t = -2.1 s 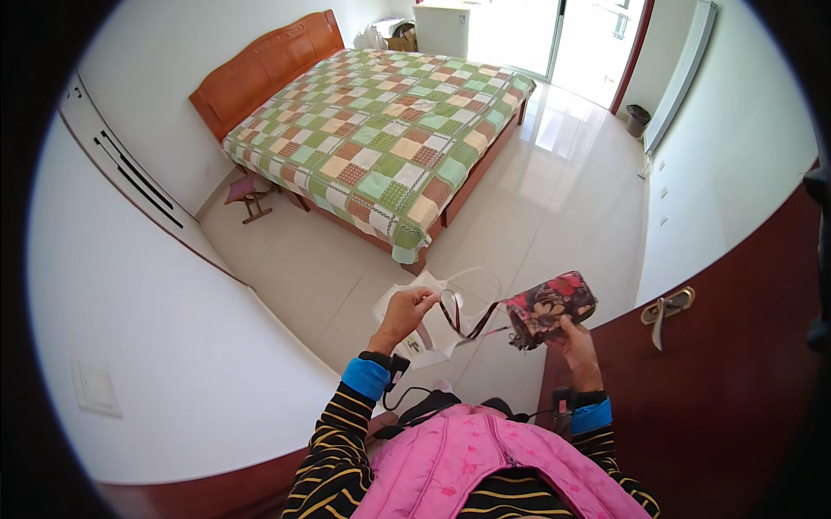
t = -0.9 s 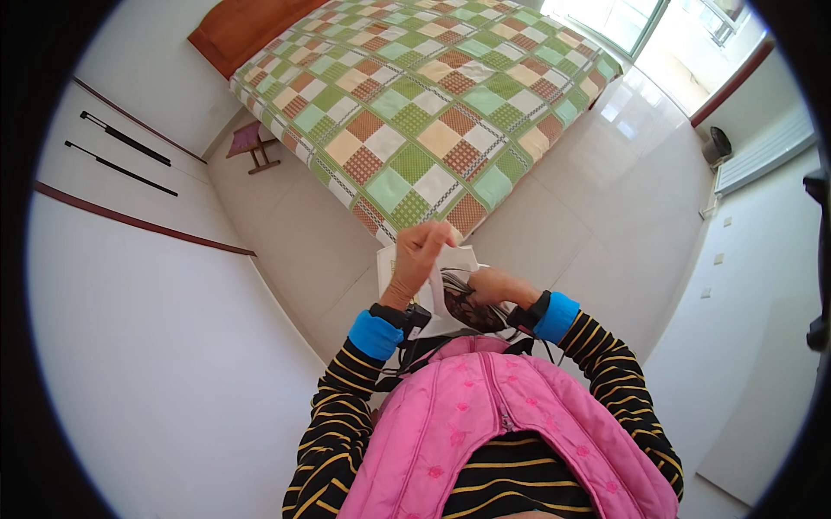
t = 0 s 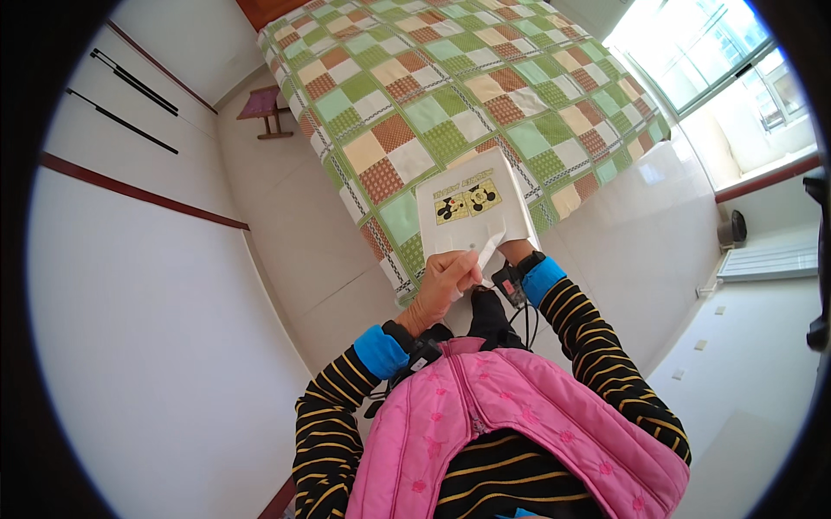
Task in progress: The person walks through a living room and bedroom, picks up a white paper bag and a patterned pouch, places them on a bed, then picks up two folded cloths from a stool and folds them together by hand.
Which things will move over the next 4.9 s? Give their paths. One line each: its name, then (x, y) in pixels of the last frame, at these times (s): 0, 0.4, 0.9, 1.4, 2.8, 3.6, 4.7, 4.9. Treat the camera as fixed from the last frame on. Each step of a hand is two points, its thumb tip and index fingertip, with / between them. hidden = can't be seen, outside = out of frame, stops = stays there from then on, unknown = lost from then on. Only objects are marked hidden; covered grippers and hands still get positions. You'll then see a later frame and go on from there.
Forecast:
white gift bag with cartoon print: (473, 210) (455, 184) (430, 189) (420, 186) stops
floral pouch with strap: (460, 244) (456, 183) (430, 187) (419, 188) stops
left hand: (470, 251)/(476, 279) (404, 153)/(417, 174) (411, 161)/(414, 181) (394, 204)/(398, 211) (396, 499)/(393, 492) (365, 453)/(366, 445) (373, 450)/(372, 443) (372, 448)/(371, 441)
right hand: (486, 221)/(482, 218) (470, 154)/(461, 157) (553, 161)/(544, 166) (524, 157)/(516, 164) (453, 177)/(450, 179) (446, 202)/(450, 184) (398, 73)/(383, 81) (405, 119)/(399, 129)

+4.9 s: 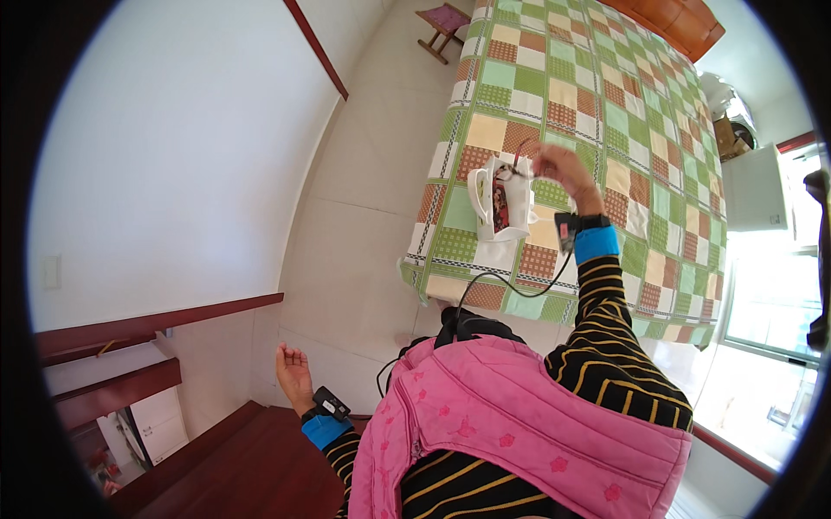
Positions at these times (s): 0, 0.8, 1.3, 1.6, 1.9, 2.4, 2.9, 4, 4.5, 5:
left hand: (277, 350)/(282, 344) (269, 377)/(273, 371) (267, 376)/(270, 370) (272, 366)/(276, 360) (276, 372)/(279, 366) (294, 378)/(297, 371) (267, 392)/(269, 386) (183, 433)/(184, 428) (179, 423)/(180, 418) (142, 388)/(144, 383)
right hand: (544, 145)/(532, 148) (544, 188)/(544, 190) (557, 213)/(545, 225) (514, 174)/(514, 169) (462, 196)/(465, 200) (574, 180)/(576, 179) (489, 149)/(483, 148) (264, 252)/(264, 257) (225, 272)/(228, 275) (276, 252)/(277, 253)

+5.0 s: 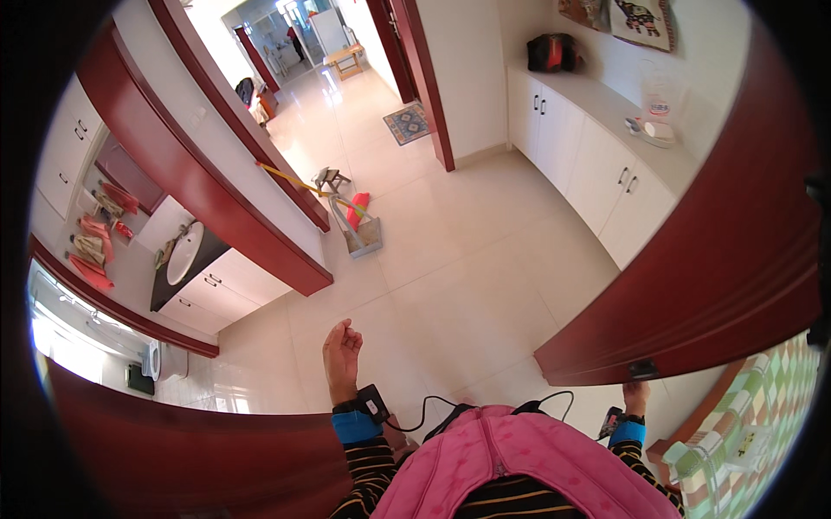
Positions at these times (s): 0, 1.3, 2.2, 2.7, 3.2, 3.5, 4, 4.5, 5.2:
left hand: (339, 328)/(347, 324) (302, 242)/(307, 239) (295, 174)/(300, 174) (289, 173)/(290, 175) (296, 156)/(298, 159) (301, 148)/(303, 150) (313, 159)/(316, 161) (325, 166)/(327, 168) (321, 174)/(323, 175)
right hand: (641, 372)/(637, 371) (557, 310)/(552, 312) (517, 220)/(515, 222) (487, 153)/(485, 156) (438, 124)/(437, 128) (438, 119)/(436, 122) (449, 131)/(448, 136) (454, 128)/(453, 132) (456, 141)/(456, 146)

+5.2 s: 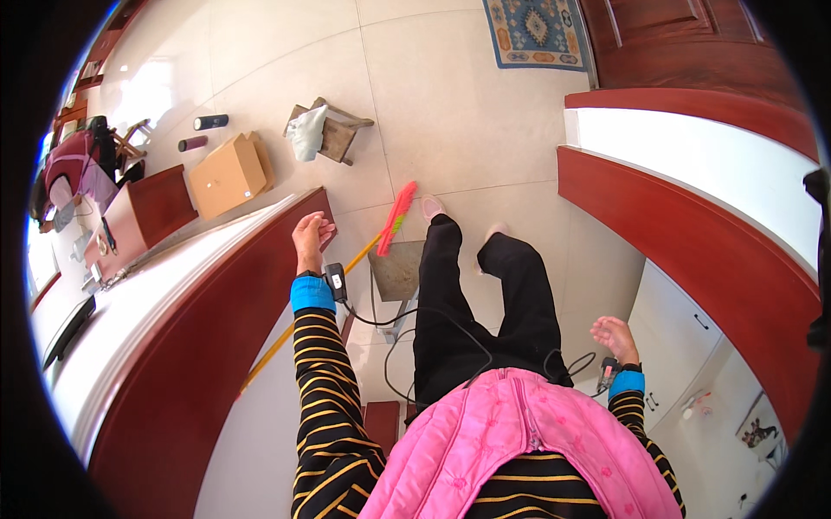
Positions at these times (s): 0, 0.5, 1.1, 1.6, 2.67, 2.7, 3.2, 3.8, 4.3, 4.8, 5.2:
pale gray-green cloth: (306, 134) (306, 134) (304, 131) (419, 149) (639, 300) (639, 310) (598, 320) (585, 297) (565, 339) (515, 445) (500, 452)
beige cloth: hidden hidden hidden hidden (606, 339) (604, 349) (547, 355) (528, 291) (516, 358) (481, 428) (466, 449)
left hand: (318, 216)/(322, 212) (308, 178)/(303, 173) (308, 154)/(292, 141) (403, 174)/(405, 167) (621, 334)/(625, 297) (621, 343)/(625, 307) (569, 317)/(582, 321) (568, 286)/(560, 291) (558, 336)/(549, 331) (509, 440)/(504, 431) (495, 447)/(492, 439)
right hand: (605, 322)/(600, 321) (612, 314)/(608, 312) (592, 284)/(587, 286) (604, 285)/(597, 286) (615, 370)/(608, 356) (611, 378)/(604, 364) (537, 411)/(550, 378) (516, 322)/(516, 314) (517, 400)/(517, 386) (470, 440)/(472, 419) (452, 463)/(456, 456)

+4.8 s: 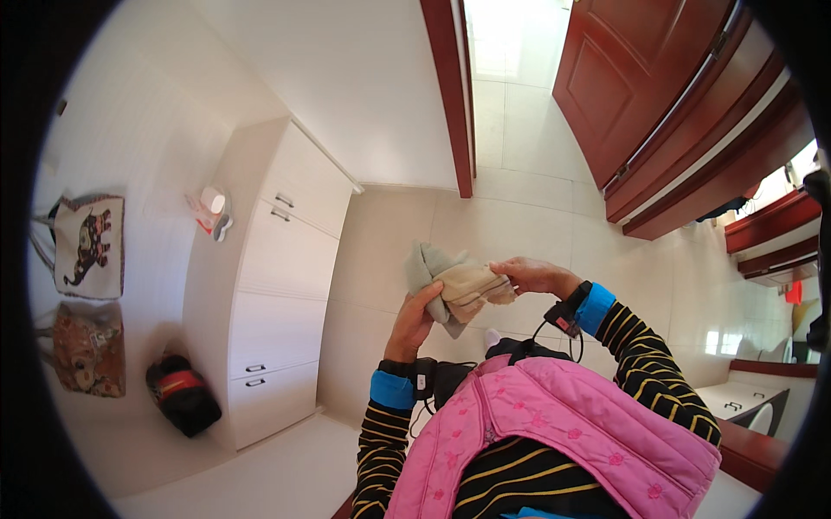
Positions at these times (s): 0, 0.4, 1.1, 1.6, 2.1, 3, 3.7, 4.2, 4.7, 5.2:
pale gray-green cloth: (430, 275) (456, 236) (485, 151) (518, 105) (538, 85) (541, 78) (529, 69) (547, 79) (531, 80) (526, 69)
beige cloth: (474, 288) (505, 237) (577, 164) (590, 87) (551, 84) (550, 86) (546, 65) (556, 62) (582, 65) (580, 65)
left hand: (437, 284)/(447, 273) (463, 242)/(470, 236) (481, 141)/(488, 142) (513, 87)/(523, 99) (539, 77)/(550, 87) (546, 81)/(550, 87) (535, 71)/(540, 74) (540, 63)/(543, 70) (530, 72)/(530, 76) (523, 59)/(522, 64)
right hand: (493, 265)/(486, 281) (531, 214)/(522, 219) (589, 153)/(584, 151) (593, 81)/(589, 79) (558, 90)/(550, 89) (558, 72)/(548, 73) (551, 68)/(543, 58) (559, 57)/(552, 63) (583, 55)/(577, 60) (581, 57)/(574, 61)

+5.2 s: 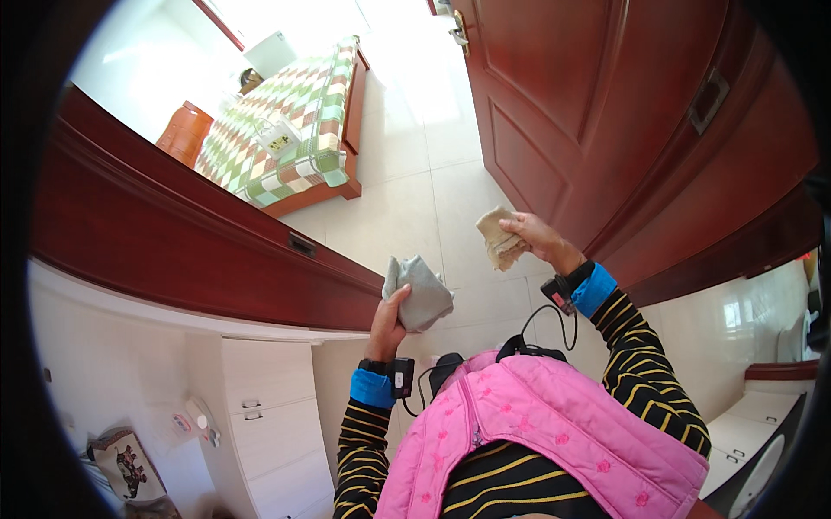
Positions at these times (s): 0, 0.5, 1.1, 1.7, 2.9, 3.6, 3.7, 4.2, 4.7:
pale gray-green cloth: (418, 293) (429, 276) (464, 255) (438, 254) (464, 257) (463, 256) (462, 254) (464, 248) (467, 246)
left hand: (408, 286)/(413, 275) (415, 271)/(422, 257) (438, 242)/(458, 239) (423, 248)/(430, 239) (422, 247)/(435, 244) (418, 248)/(429, 244) (418, 248)/(428, 245) (421, 250)/(433, 243) (423, 250)/(436, 243)
right hand: (500, 221)/(492, 226) (493, 233)/(485, 233) (461, 246)/(449, 251) (490, 233)/(479, 234) (483, 243)/(469, 248) (489, 238)/(478, 240) (488, 237)/(478, 239) (490, 222)/(479, 227) (488, 214)/(483, 222)

